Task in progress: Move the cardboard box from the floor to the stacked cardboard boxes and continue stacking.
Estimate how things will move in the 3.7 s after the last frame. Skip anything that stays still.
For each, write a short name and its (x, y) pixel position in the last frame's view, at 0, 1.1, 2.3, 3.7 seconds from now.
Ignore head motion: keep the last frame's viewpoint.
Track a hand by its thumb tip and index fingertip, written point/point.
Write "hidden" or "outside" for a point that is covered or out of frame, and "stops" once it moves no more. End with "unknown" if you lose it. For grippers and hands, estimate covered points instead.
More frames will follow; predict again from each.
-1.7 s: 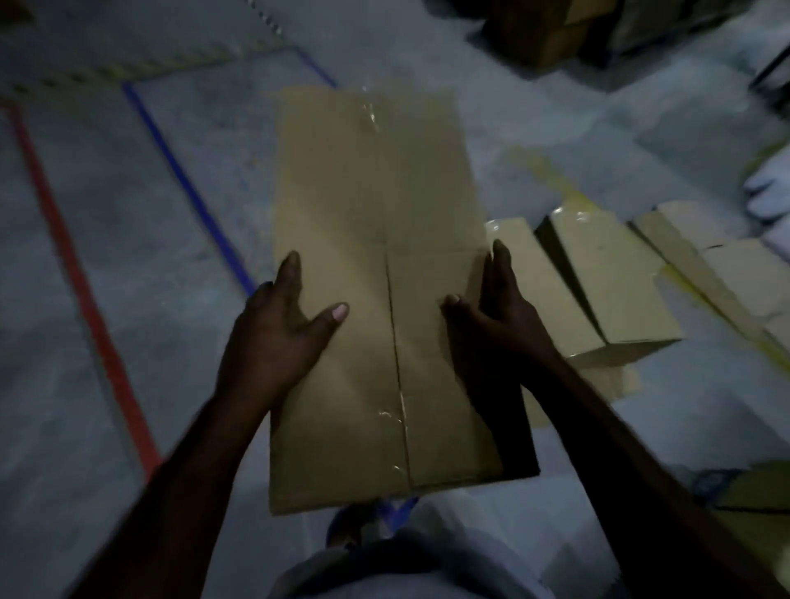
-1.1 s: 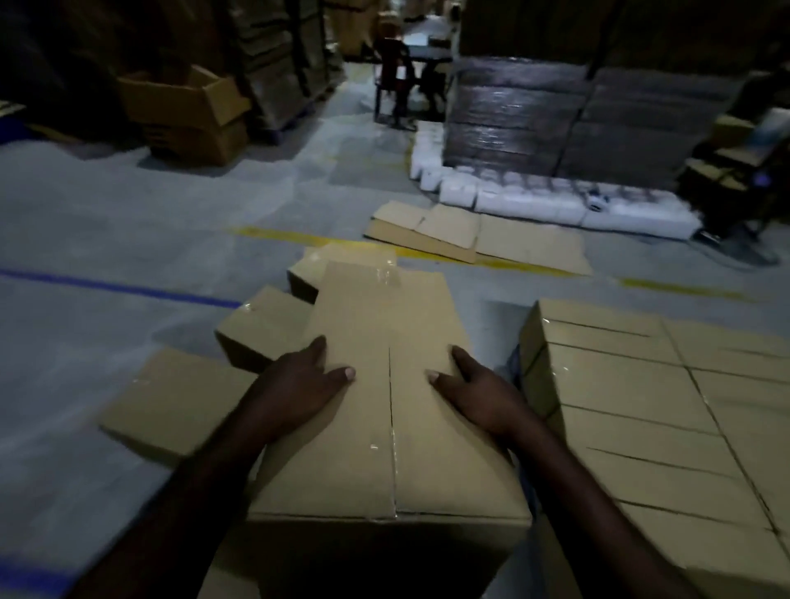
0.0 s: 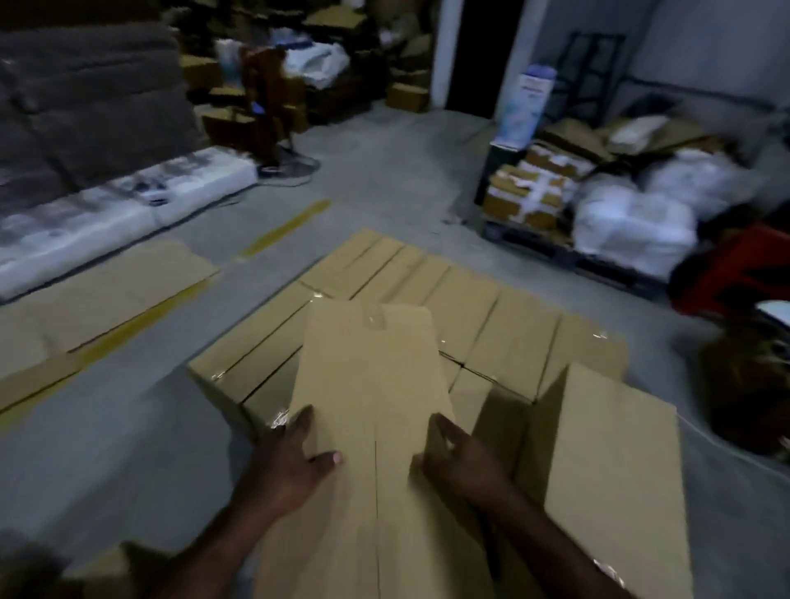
taped brown cardboard box: (374, 451) (503, 404) (497, 425) (498, 431)
left hand: (342, 449)/(305, 404) (472, 414)/(464, 373) (460, 429)/(459, 394) (419, 476)/(424, 468)
right hand: (422, 450)/(441, 408) (547, 426)/(550, 430) (541, 446)/(547, 443) (533, 563)/(538, 531)

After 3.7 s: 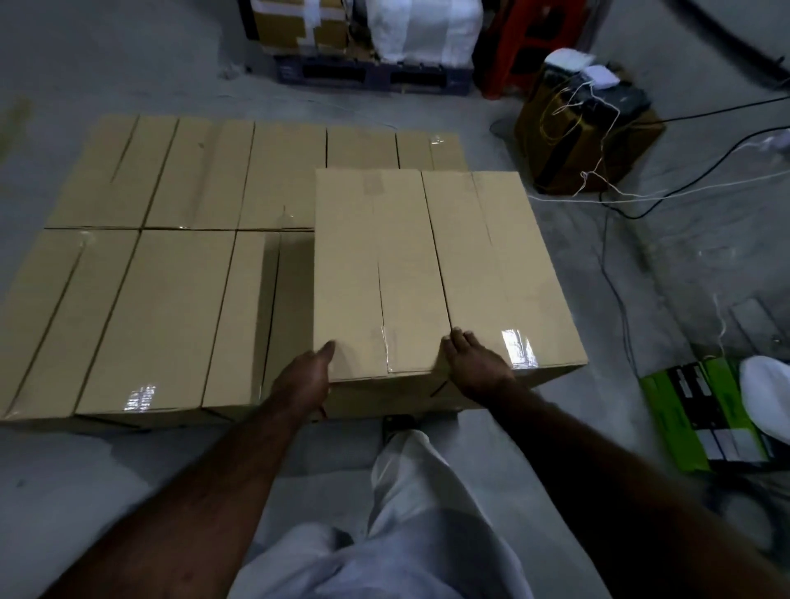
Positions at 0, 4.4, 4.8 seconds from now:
taped brown cardboard box: (380, 272) (370, 350) (377, 367)
taped brown cardboard box: (496, 266) (496, 266) (500, 285)
left hand: (324, 361)/(326, 351) (381, 429)/(372, 425) unknown
right hand: (457, 365)/(451, 338) (452, 411)/(452, 406) unknown

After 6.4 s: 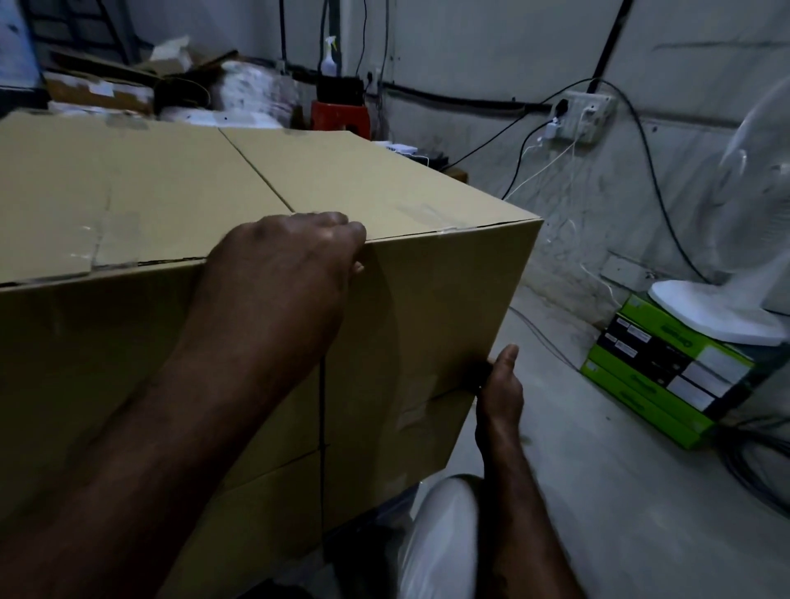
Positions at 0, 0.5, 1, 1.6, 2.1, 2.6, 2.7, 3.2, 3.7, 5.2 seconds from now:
taped brown cardboard box: (401, 259) (399, 259) (403, 260) (395, 252) (376, 194) (348, 199) (346, 202) (330, 238) (297, 249) (297, 249)
left hand: (353, 256)/(362, 227) (339, 266)/(350, 237) (339, 271)/(346, 244) (375, 282)/(367, 206) (348, 289)/(331, 248) (345, 184)/(316, 186) (336, 189)/(302, 175) (368, 173)/(327, 152) (377, 186)/(341, 160) unknown
right hand: (516, 346)/(477, 359) (515, 346)/(475, 368) (509, 345)/(477, 356) (506, 342)/(483, 346) (571, 236)/(522, 271) (501, 204)/(513, 230) (488, 202)/(508, 219) (397, 184)/(423, 167) (391, 177)/(387, 162) unknown

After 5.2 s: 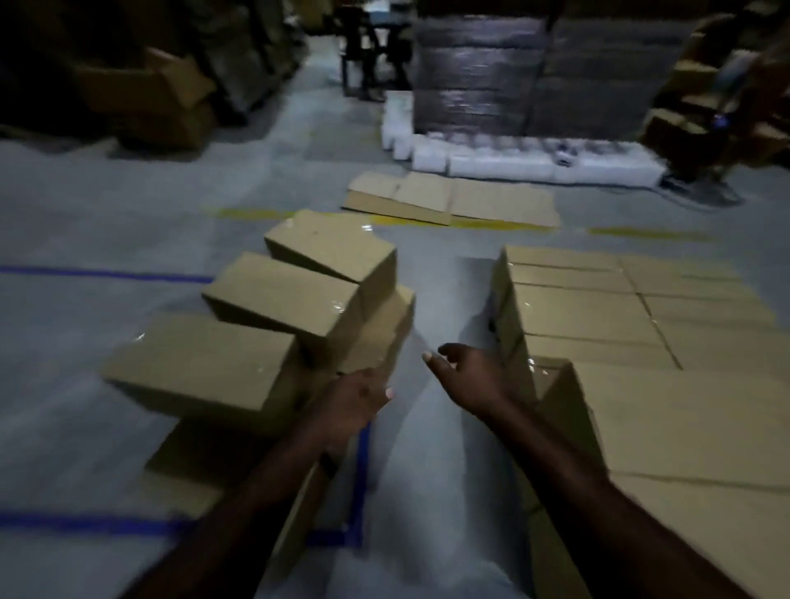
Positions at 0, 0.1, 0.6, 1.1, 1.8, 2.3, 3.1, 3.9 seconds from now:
taped brown cardboard box: (204, 368) (204, 368) (204, 368) (204, 368) (210, 356) (200, 244) (427, 207) (576, 204)
left hand: (393, 390)/(387, 386) (342, 397)/(343, 389) (246, 362)/(250, 371) (194, 349)/(182, 364) (189, 365)/(159, 374) (146, 234)/(110, 235) (407, 183)/(395, 181) (570, 176)/(571, 170)
right hand: (422, 346)/(436, 352) (385, 345)/(398, 350) (301, 316)/(312, 327) (241, 317)/(247, 315) (219, 331)/(216, 316) (207, 207)/(218, 195) (451, 185)/(470, 184) (610, 201)/(628, 209)

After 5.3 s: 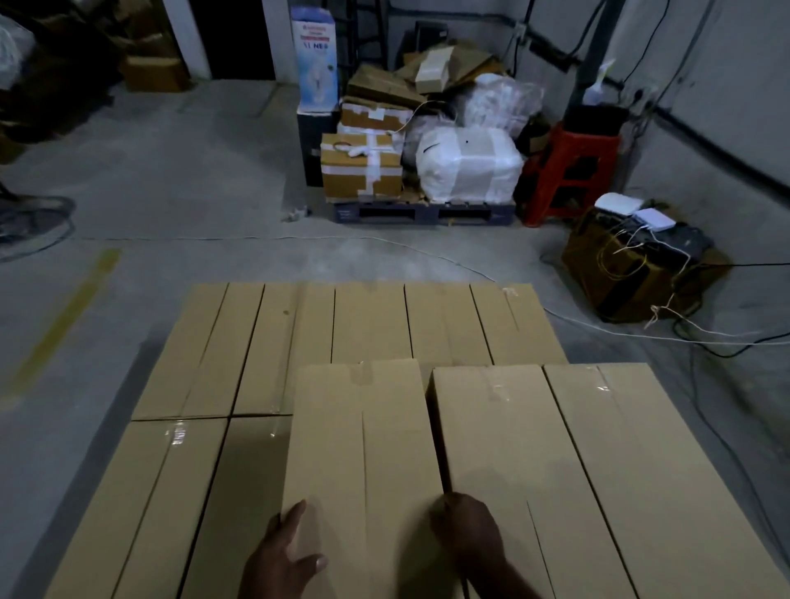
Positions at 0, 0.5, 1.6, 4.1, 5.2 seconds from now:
taped brown cardboard box: (367, 488) (376, 488) (383, 525) (373, 587) hidden
left hand: (333, 574)/(298, 510) (331, 588)/(312, 527) outside outside unknown
right hand: (433, 512)/(435, 513) (443, 514)/(442, 507) outside outside unknown

